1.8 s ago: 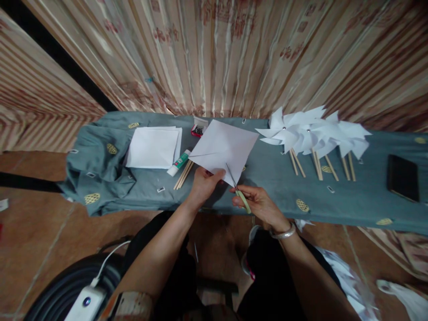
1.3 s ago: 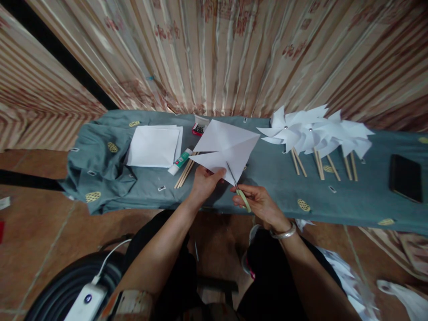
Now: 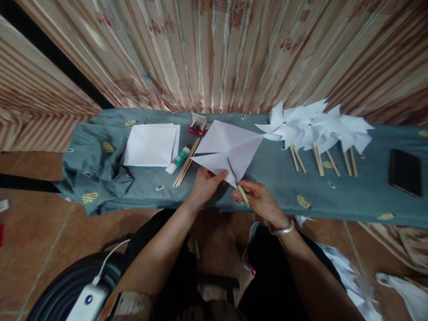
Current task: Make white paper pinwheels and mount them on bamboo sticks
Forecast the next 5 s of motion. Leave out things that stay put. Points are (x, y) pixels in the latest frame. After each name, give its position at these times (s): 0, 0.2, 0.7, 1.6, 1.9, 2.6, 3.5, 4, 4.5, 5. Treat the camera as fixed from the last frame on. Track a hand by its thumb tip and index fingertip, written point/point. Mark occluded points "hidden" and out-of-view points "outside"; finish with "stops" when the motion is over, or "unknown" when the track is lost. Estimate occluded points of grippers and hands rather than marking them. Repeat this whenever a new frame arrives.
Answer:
creased white paper square with diagonal slits: (227, 151) (227, 151) (229, 152) (228, 153) (222, 148) (233, 158) (252, 159) (232, 159) (202, 142) (212, 146)
green-handled scissors: (239, 185) (239, 186) (239, 185) (239, 185) (239, 190) (275, 165) (284, 162) (263, 163) (238, 189) (236, 192)
left hand: (229, 171)/(224, 173) (229, 172)/(225, 172) (230, 173)/(226, 175) (230, 173)/(226, 177) (225, 168)/(220, 169) (224, 178)/(224, 179) (224, 166)/(228, 167) (221, 160)/(218, 155) (192, 147)/(191, 143) (200, 150)/(199, 146)
right hand: (230, 195)/(235, 198) (230, 195)/(233, 196) (230, 194)/(234, 197) (230, 194)/(234, 198) (231, 200)/(230, 196) (280, 166)/(264, 170) (267, 159)/(270, 160) (252, 164)/(255, 171) (239, 196)/(229, 197) (232, 201)/(226, 198)

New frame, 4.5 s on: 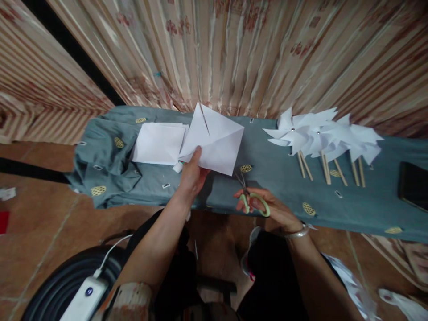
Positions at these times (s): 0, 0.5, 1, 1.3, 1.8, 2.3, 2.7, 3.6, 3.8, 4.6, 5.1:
creased white paper square with diagonal slits: (211, 143) (221, 147) (222, 147) (221, 146) (220, 146) (226, 150) (227, 151) (230, 154) (231, 154) (232, 156) (232, 157)
left hand: (202, 147)/(201, 143) (209, 151)/(209, 146) (210, 151)/(209, 145) (209, 151)/(209, 146) (208, 151)/(208, 146) (214, 154)/(211, 147) (215, 155)/(212, 148) (220, 158)/(217, 152) (221, 158)/(217, 151) (222, 158)/(220, 155) (222, 160)/(220, 155)
right hand: (248, 199)/(236, 198) (240, 203)/(233, 200) (239, 204)/(234, 201) (239, 205)/(234, 201) (239, 206)/(234, 201) (239, 203)/(234, 201) (240, 202)/(235, 200) (241, 201)/(234, 198) (240, 202)/(235, 198) (241, 200)/(245, 201) (240, 200)/(244, 202)

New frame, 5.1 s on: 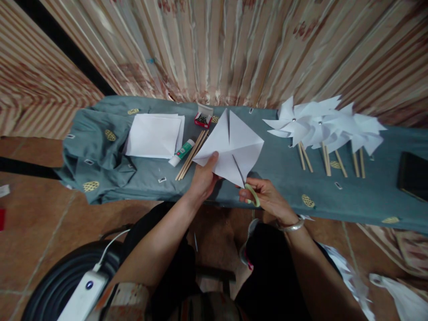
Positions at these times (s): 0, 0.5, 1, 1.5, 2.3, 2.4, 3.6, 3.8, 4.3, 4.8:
creased white paper square with diagonal slits: (230, 149) (229, 149) (230, 148) (228, 148) (220, 153) (221, 162) (229, 152) (226, 149) (194, 129) (198, 132)
green-handled scissors: (245, 185) (245, 184) (245, 184) (246, 191) (284, 199) (297, 181) (262, 159) (259, 161) (231, 185) (234, 186)
left hand: (219, 152)/(217, 148) (220, 152)/(217, 148) (219, 151)/(217, 148) (216, 153)/(212, 144) (206, 157)/(203, 149) (208, 162)/(204, 151) (228, 162)/(220, 151) (220, 158)/(209, 145) (198, 142)/(187, 131) (199, 143)/(193, 133)
right hand: (238, 193)/(242, 196) (237, 193)/(243, 196) (236, 193)/(241, 195) (240, 203)/(241, 203) (281, 210)/(271, 206) (283, 191)/(276, 183) (244, 160)/(247, 155) (242, 164)/(244, 160) (225, 198)/(220, 192) (227, 198)/(223, 195)

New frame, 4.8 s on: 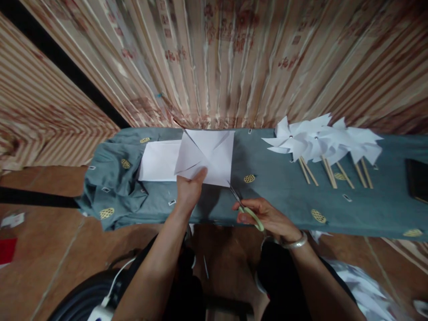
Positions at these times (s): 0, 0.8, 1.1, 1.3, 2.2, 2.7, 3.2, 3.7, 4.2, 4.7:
creased white paper square with diagonal slits: (206, 157) (215, 161) (216, 161) (216, 162) (214, 160) (212, 160) (217, 164) (218, 165) (217, 166) (221, 169)
left hand: (208, 167)/(201, 158) (216, 171)/(208, 161) (216, 171)/(209, 161) (215, 171)/(208, 161) (213, 171)/(205, 161) (212, 171)/(205, 161) (217, 174)/(210, 164) (218, 175)/(211, 164) (218, 176)/(212, 166) (222, 178)/(216, 170)

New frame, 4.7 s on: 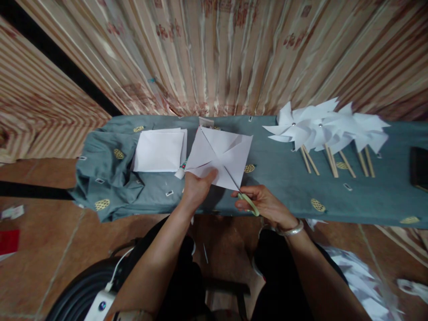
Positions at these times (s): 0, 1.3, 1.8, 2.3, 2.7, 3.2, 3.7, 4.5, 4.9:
creased white paper square with diagonal slits: (219, 158) (221, 159) (223, 160) (223, 161) (223, 160) (223, 161) (223, 160) (220, 156) (232, 165)
green-handled scissors: (241, 193) (241, 193) (242, 193) (241, 193) (241, 192) (241, 192) (241, 192) (260, 195) (282, 177)
left hand: (219, 168)/(213, 159) (221, 171)/(215, 162) (221, 172)/(216, 164) (221, 173)/(216, 164) (221, 173)/(216, 163) (221, 173)/(216, 161) (221, 172)/(217, 165) (220, 168)/(214, 160) (235, 177)/(228, 170)
right hand: (234, 208)/(232, 202) (233, 207)/(231, 199) (234, 207)/(235, 202) (233, 206)/(234, 201) (233, 206)/(236, 202) (232, 205)/(236, 202) (231, 204)/(235, 202) (252, 210)/(249, 198) (276, 183)/(280, 173)

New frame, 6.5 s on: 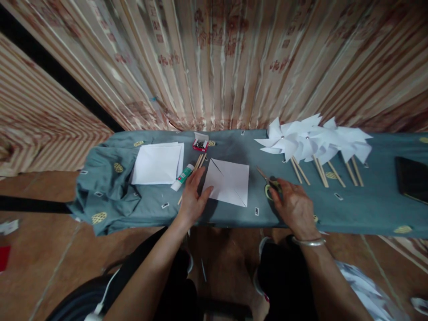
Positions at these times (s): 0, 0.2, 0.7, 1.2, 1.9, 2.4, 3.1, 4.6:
green and white glue stick: (184, 176) (184, 176) (184, 176) (185, 175) (202, 172) (235, 186) (249, 173) (242, 175)
white glue stick cap: (176, 185) (176, 185) (176, 185) (177, 185) (201, 189) (221, 193) (202, 172) (185, 170)
left hand: (211, 187)/(205, 168) (205, 185)/(205, 171) (218, 195)/(224, 184) (182, 180)/(184, 171) (197, 178)/(201, 167) (231, 198)/(227, 180) (203, 177)/(204, 168) (234, 204)/(234, 190)
right hand: (271, 189)/(277, 181) (271, 189)/(274, 181) (250, 185)/(248, 179) (240, 186)/(240, 179) (237, 188)/(235, 181) (237, 184)/(237, 183) (249, 170)/(247, 175) (237, 176)/(241, 174)

